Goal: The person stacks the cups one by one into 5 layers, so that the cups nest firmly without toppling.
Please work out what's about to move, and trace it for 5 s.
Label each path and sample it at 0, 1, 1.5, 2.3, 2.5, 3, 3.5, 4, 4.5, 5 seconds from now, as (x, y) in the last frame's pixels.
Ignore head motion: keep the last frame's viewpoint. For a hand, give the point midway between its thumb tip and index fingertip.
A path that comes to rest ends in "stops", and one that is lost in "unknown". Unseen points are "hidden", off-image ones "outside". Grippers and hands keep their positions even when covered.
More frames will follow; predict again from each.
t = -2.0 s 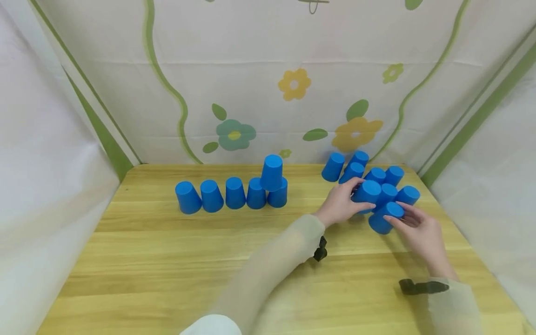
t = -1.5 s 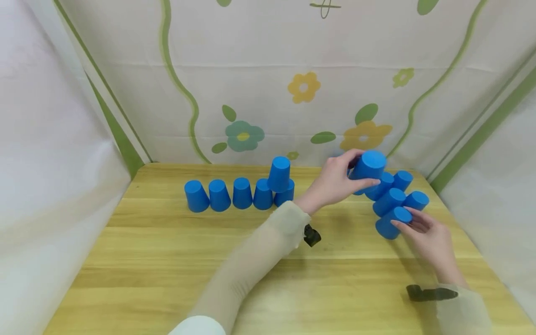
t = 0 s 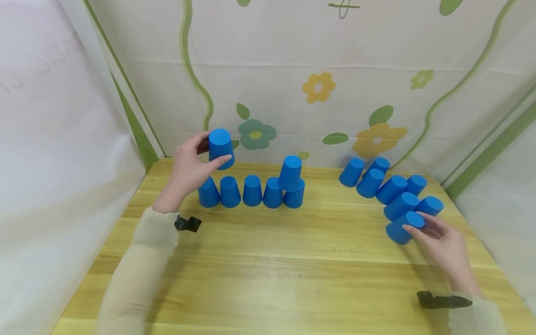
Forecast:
blue plastic cup: (221, 148) (208, 170) stops
blue plastic cup: (405, 227) (393, 216) (348, 208) (278, 205) (264, 200) (247, 186) (236, 171) stops
left hand: (224, 146) (205, 167) (206, 166) (205, 168) (205, 167) (205, 168) (205, 168) (205, 168) (205, 162) (223, 160)
right hand: (417, 222) (405, 211) (358, 203) (280, 201) (266, 196) (244, 178) (233, 163) (229, 162) (235, 163) (257, 165)

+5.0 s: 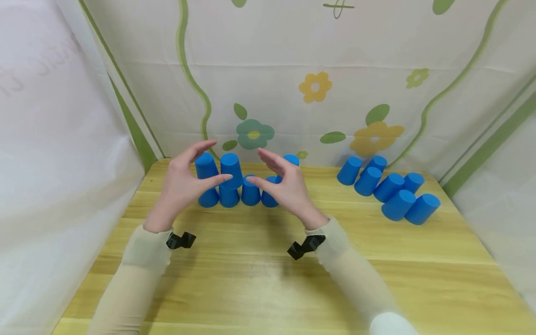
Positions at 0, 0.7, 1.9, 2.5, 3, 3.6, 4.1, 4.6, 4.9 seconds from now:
blue plastic cup: (399, 205) (399, 205) (399, 205) (399, 205) (399, 202) (388, 206) (382, 210) (381, 206) (358, 188)
blue plastic cup: (422, 208) (422, 208) (422, 208) (425, 207) (420, 206) (407, 211) (406, 212) stops
left hand: (220, 159) (288, 206) (335, 217) (367, 206) (386, 205) (386, 206) (380, 205) (372, 202) (345, 184)
right hand: (254, 164) (330, 186) (428, 201) (437, 202) (422, 203) (409, 208) (413, 206) stops

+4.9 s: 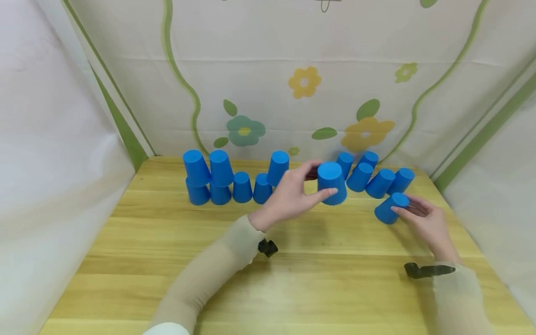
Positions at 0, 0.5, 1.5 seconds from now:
blue plastic cup: (332, 182) (274, 149) (247, 152)
left hand: (334, 180) (274, 144) (248, 147)

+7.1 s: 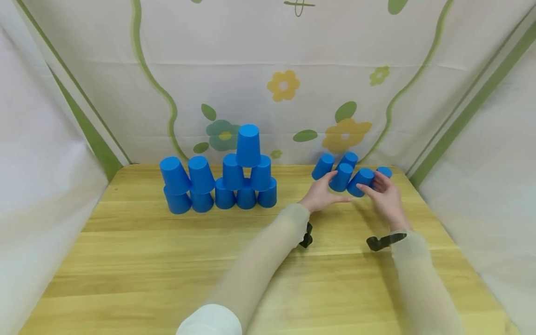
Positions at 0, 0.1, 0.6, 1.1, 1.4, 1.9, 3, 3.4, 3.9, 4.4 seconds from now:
blue plastic cup: (341, 177) (341, 177) (340, 177) (331, 187) (330, 184) (336, 184) (263, 202) (200, 175) (172, 145) (177, 145)
blue plastic cup: (361, 181) (360, 182) (357, 181) (350, 187) (349, 187) (352, 187) (349, 188) (348, 187) stops
left hand: (345, 184) (346, 182) (342, 178) (334, 185) (334, 182) (342, 181) (266, 202) (201, 174) (171, 143) (175, 141)
right hand: (371, 177) (370, 176) (360, 176) (354, 181) (354, 182) (356, 181) (357, 182) (358, 181) (356, 182) (355, 178)

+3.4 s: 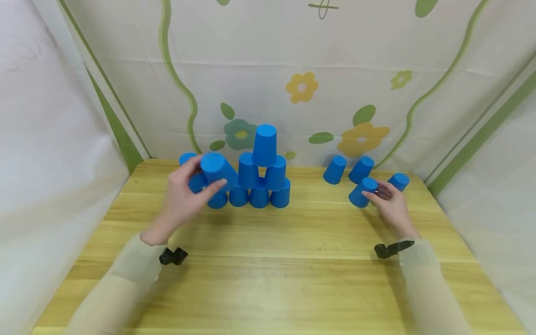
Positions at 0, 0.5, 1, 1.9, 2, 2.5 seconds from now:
blue plastic cup: (219, 172) (193, 142) stops
blue plastic cup: (363, 192) (362, 191) (360, 189) (339, 142) (335, 138) (322, 134)
left hand: (219, 171) (192, 139) stops
right hand: (374, 186) (372, 187) (371, 183) (349, 135) (346, 131) (334, 124)

